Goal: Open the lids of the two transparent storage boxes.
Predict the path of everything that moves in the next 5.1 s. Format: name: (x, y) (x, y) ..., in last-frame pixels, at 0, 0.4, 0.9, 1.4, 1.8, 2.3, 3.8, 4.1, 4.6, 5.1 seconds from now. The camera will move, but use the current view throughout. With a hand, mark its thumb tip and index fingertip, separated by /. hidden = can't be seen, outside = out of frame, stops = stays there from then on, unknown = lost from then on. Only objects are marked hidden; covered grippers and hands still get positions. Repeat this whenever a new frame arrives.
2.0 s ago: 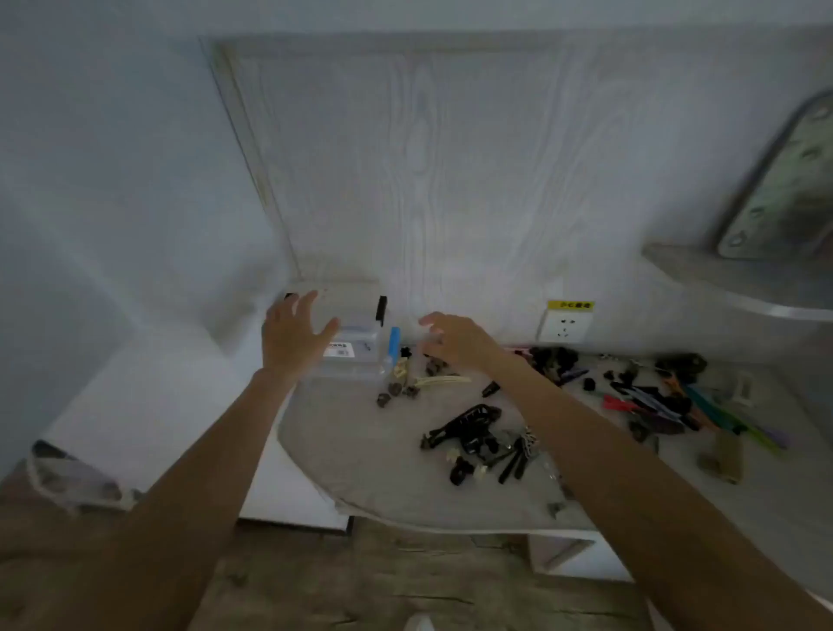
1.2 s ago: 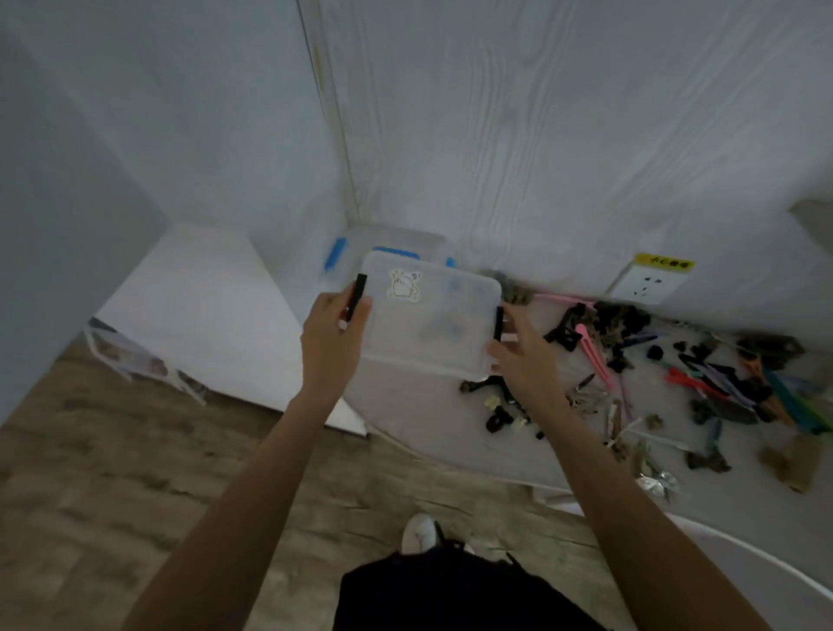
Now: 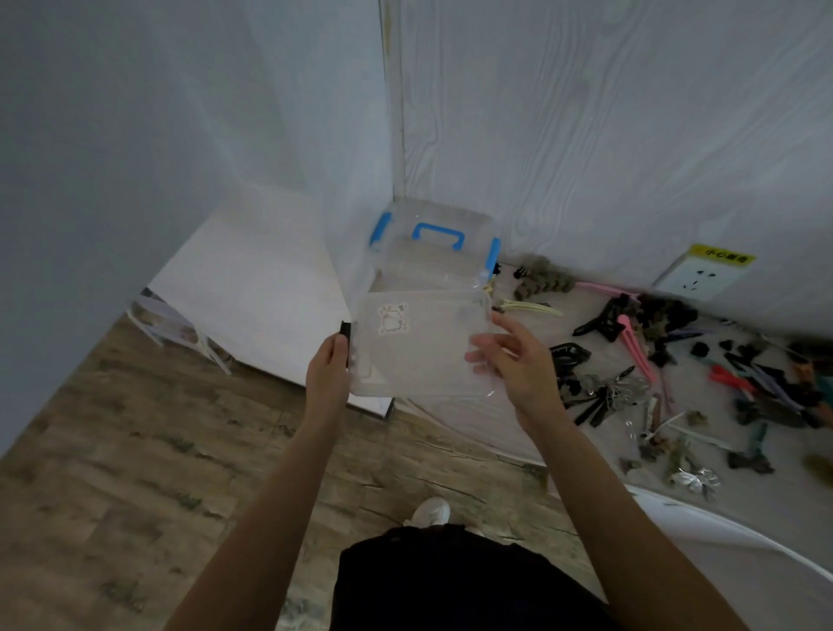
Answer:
clear box with black latches: (416, 354) (404, 362) (350, 333) (423, 340) (425, 336) (425, 336) (425, 336) (425, 336) (412, 337) (400, 340)
clear lid with sticker: (422, 342) (436, 337) (456, 355) (428, 355) stops
clear box with blue latches: (432, 258) (432, 258) (432, 258) (432, 258) (432, 258) (448, 265) (443, 250) (442, 261) stops
clear lid with blue handle: (436, 238) (436, 238) (436, 238) (436, 238) (436, 238) (454, 248) (465, 226) stops
left hand: (340, 336)/(355, 357) (334, 356)/(347, 366) (265, 336)/(288, 334) (349, 318)/(360, 327) (400, 270)/(390, 244) (400, 244)/(394, 245) (398, 264)/(401, 255) (402, 280)/(405, 268) (375, 335)/(361, 301) (334, 351)/(345, 310)
right hand: (482, 338)/(487, 315) (489, 345)/(497, 332) (499, 351)/(514, 334) (515, 306)/(511, 305) (476, 254)/(501, 252) (472, 281)/(482, 264) (492, 261)/(503, 232) (484, 280)/(493, 259) (452, 349)/(458, 329) (483, 330)/(448, 310)

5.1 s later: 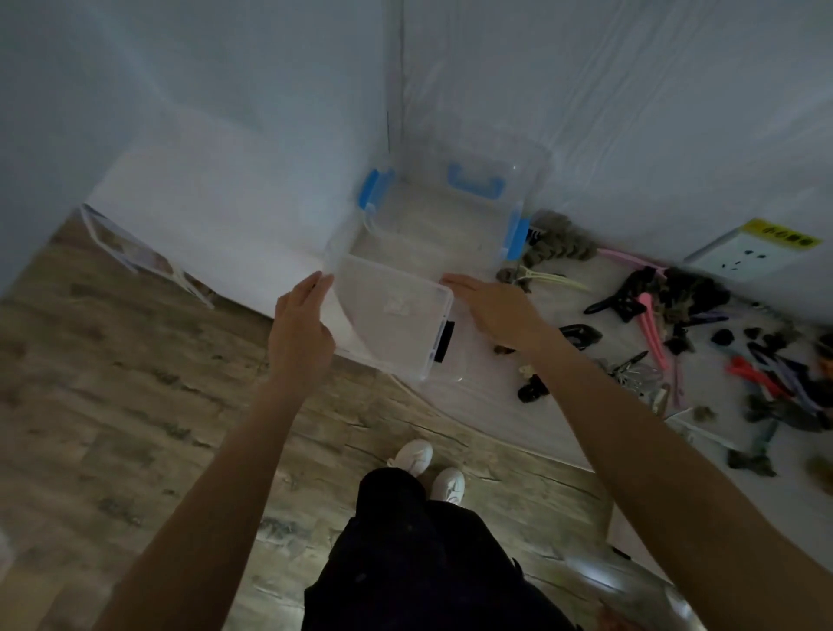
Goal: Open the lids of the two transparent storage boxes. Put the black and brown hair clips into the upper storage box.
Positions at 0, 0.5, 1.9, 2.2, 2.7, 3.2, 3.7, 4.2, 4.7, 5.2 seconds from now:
clear box with black latches: (387, 314) (394, 312) (431, 313) stops
black looped claw clip: (578, 337) (578, 337) (578, 337) (578, 337) (578, 337) (569, 290) (454, 203) (449, 232) (453, 231) (450, 239)
olive-brown wavy claw clip: (558, 241) (558, 241) (558, 241) (558, 241) (558, 241) (558, 241) (570, 237) (592, 202) (474, 204) (468, 216)
silver metal claw clip: (638, 377) (638, 377) (638, 377) (638, 377) (638, 377) (638, 377) (638, 377) (638, 377) (638, 377) (635, 337)
left hand: (309, 323)/(322, 274) (315, 321)/(328, 271) (573, 394)/(557, 331) (600, 412)/(572, 330) (614, 348)/(572, 299) (595, 312)/(579, 267) (472, 201)/(455, 176) (455, 221)/(448, 202) (445, 194)/(450, 174) (594, 281)/(604, 250)
right hand: (484, 303)/(445, 276) (482, 306)/(449, 271) (577, 382)/(582, 352) (615, 455)/(693, 447) (647, 346)/(680, 310) (623, 307)/(612, 269) (565, 257)/(568, 222) (590, 203)/(611, 209) (474, 204)/(497, 201) (648, 331)/(655, 320)

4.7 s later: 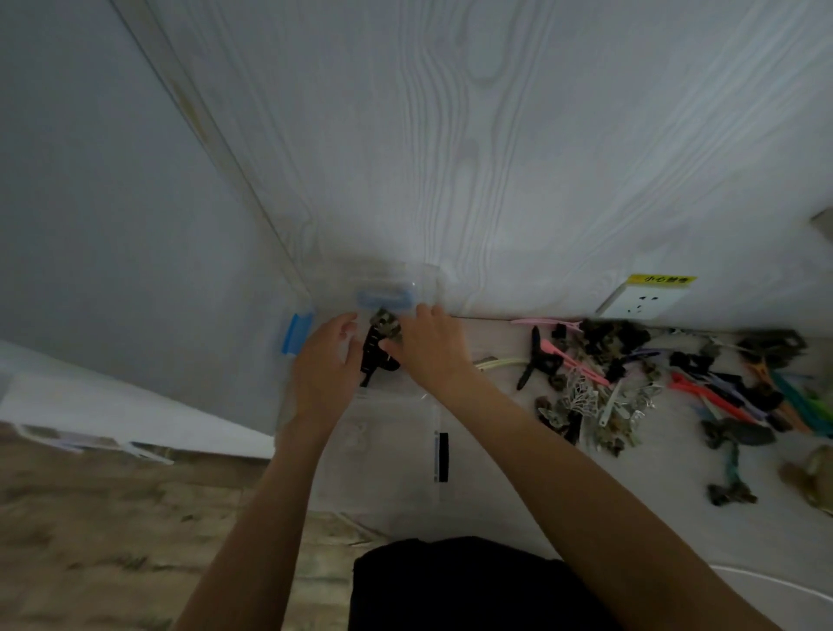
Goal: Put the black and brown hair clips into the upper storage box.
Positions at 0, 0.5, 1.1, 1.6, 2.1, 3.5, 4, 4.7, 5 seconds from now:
black claw clip: (536, 360) (536, 360) (547, 360) (456, 324) (352, 346) (363, 361) stops
silver metal claw clip: (587, 396) (586, 395) (599, 384) (570, 374) (427, 333) hidden hidden hidden hidden
dark brown oval claw clip: (742, 432) (742, 432) (742, 432) (742, 432) (742, 432) (742, 432) (746, 432) (756, 413) (607, 337)
tan claw clip: (812, 483) (812, 483) (812, 483) (812, 483) (812, 483) (812, 483) (795, 463) (809, 471) (690, 415)
left hand: (352, 334)/(352, 313) (520, 367)/(519, 332) (541, 374)/(544, 335) (458, 336)/(449, 304) (338, 342)/(340, 318) (669, 406)/(663, 369) (717, 432)/(721, 402) (751, 420)/(743, 391) (602, 355)/(590, 334)
right hand: (383, 334)/(406, 319) (587, 396)/(590, 380) (603, 389)/(597, 369) (590, 368)/(575, 353) (438, 325)/(431, 310) (778, 488)/(795, 457) (792, 479)/(812, 445) (805, 485)/(828, 468) (690, 424)/(695, 426)

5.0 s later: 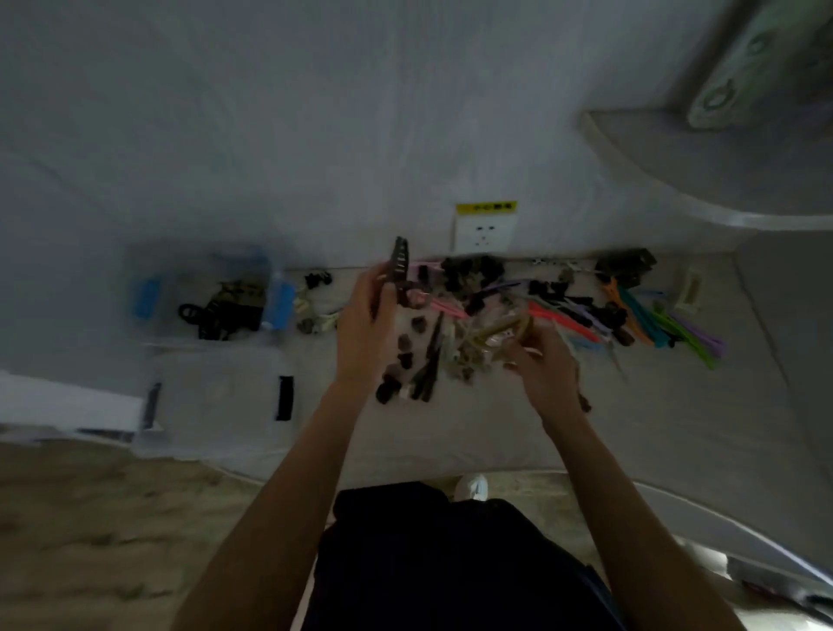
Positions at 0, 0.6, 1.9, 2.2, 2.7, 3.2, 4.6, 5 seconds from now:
dark brown oval claw clip: (398, 264) (237, 316) hidden hidden hidden hidden hidden hidden
tan claw clip: (505, 333) (257, 268) (179, 283) stops
large dark rectangular claw clip: (626, 265) (626, 265) (626, 265) (626, 265) (625, 264) (619, 287) (166, 309) (189, 318)
cream rectangular claw clip: (687, 289) (687, 289) (687, 289) (687, 289) (659, 300) (636, 333) (224, 280) (199, 276)
left hand: (392, 281)/(391, 264) (216, 323)/(231, 306) (470, 326)/(480, 309) (621, 336)/(633, 302) (620, 287)/(609, 261) (618, 305)/(602, 291) (159, 309)/(165, 285) (179, 317)/(190, 315)
right hand: (505, 341)/(509, 343) (246, 277)/(251, 249) (530, 360)/(520, 355) (704, 362)/(706, 336) (648, 332)/(654, 301) (623, 356)/(662, 319) (214, 283)/(220, 248) (199, 295)/(174, 251)

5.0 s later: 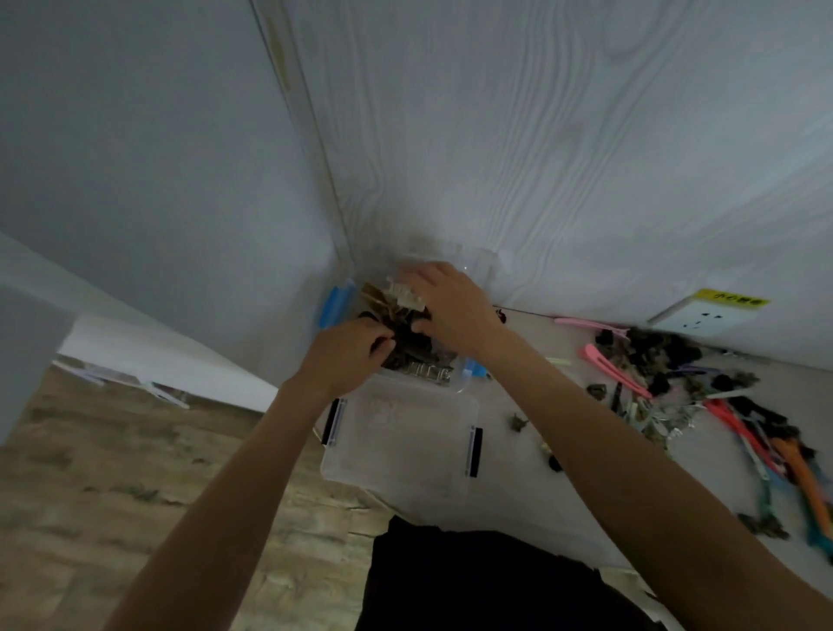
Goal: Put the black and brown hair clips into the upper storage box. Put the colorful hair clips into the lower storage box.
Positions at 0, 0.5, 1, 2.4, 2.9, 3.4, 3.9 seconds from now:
cream rectangular claw clip: (407, 295) (376, 306) (390, 317) (381, 315) stops
long cream hair clip: (557, 362) (557, 362) (557, 362) (621, 375) (601, 338) (585, 342) (568, 355)
long bright pink hair clip: (617, 370) (617, 370) (617, 370) hidden (594, 343) (583, 327) (555, 339)
long pale pink hair clip: (588, 323) (588, 323) (588, 323) (588, 323) (588, 323) (605, 331) (584, 341)
bunch of long black hair clips: (612, 426) (612, 426) (612, 426) (612, 426) (612, 426) (599, 446) (596, 448)
left hand: (390, 337)/(390, 333) (355, 336)/(352, 304) (381, 320)/(381, 290) (609, 380)/(610, 363) (590, 352)/(585, 343) (574, 343)/(573, 325) (558, 359)/(548, 349)
right hand: (414, 318)/(401, 270) (397, 329)/(394, 325) (428, 344)/(424, 320) (680, 443)/(680, 414) (654, 430)/(652, 427) (624, 420)/(615, 417) (636, 440)/(626, 431)

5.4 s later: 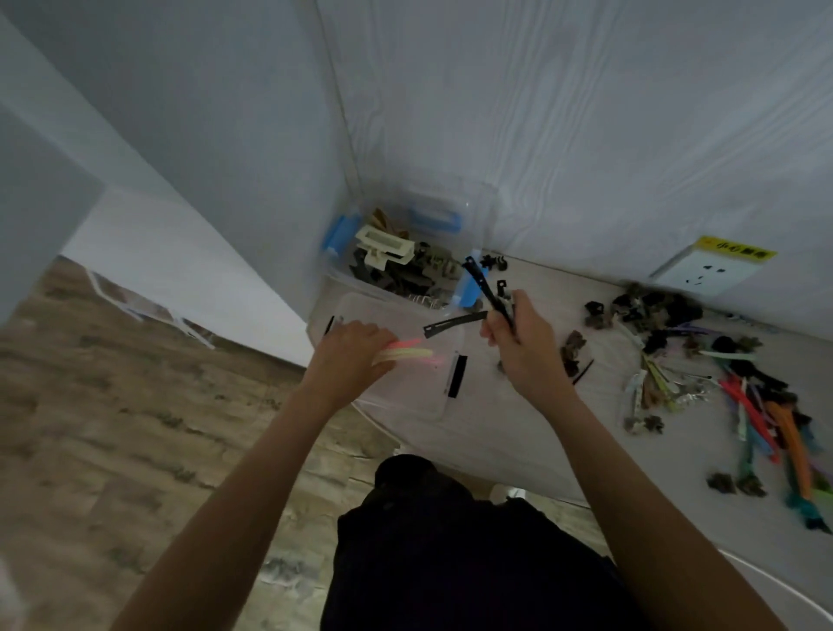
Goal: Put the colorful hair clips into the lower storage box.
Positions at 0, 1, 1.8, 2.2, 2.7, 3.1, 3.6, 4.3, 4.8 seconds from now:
long cream hair clip: (406, 353) (402, 374) stops
long bright pink hair clip: (410, 346) (357, 351) (372, 351) stops
bunch of long black hair clips: (482, 299) (391, 345) (387, 339) stops
slim black hair clip: (583, 372) (583, 372) (600, 395) (729, 403) (685, 375) (674, 374) (695, 370) (713, 364) (664, 374)
thin silver hair clip: (507, 304) (507, 304) (519, 306) (620, 334) (604, 371) (617, 358) (629, 332) (627, 342) (633, 320)
bunch of gold metal hair clips: (659, 381) (659, 381) (659, 381) (659, 381) (669, 378) (658, 365) (668, 377) (676, 388) hidden
left hand: (391, 367)/(391, 345) (366, 334)/(363, 310) (504, 308)/(519, 297) (626, 336)/(620, 327) (622, 400)/(596, 366) (612, 361)/(601, 355) (629, 329)/(624, 315) (633, 340)/(625, 325) (639, 320)/(635, 305)
right hand: (492, 308)/(489, 311) (421, 350)/(405, 329) (598, 410)/(598, 401) (705, 392)/(711, 397) (658, 377)/(672, 374) (657, 372)/(659, 376) (671, 380)/(681, 376) (691, 367)/(691, 377) (652, 379)/(658, 359)

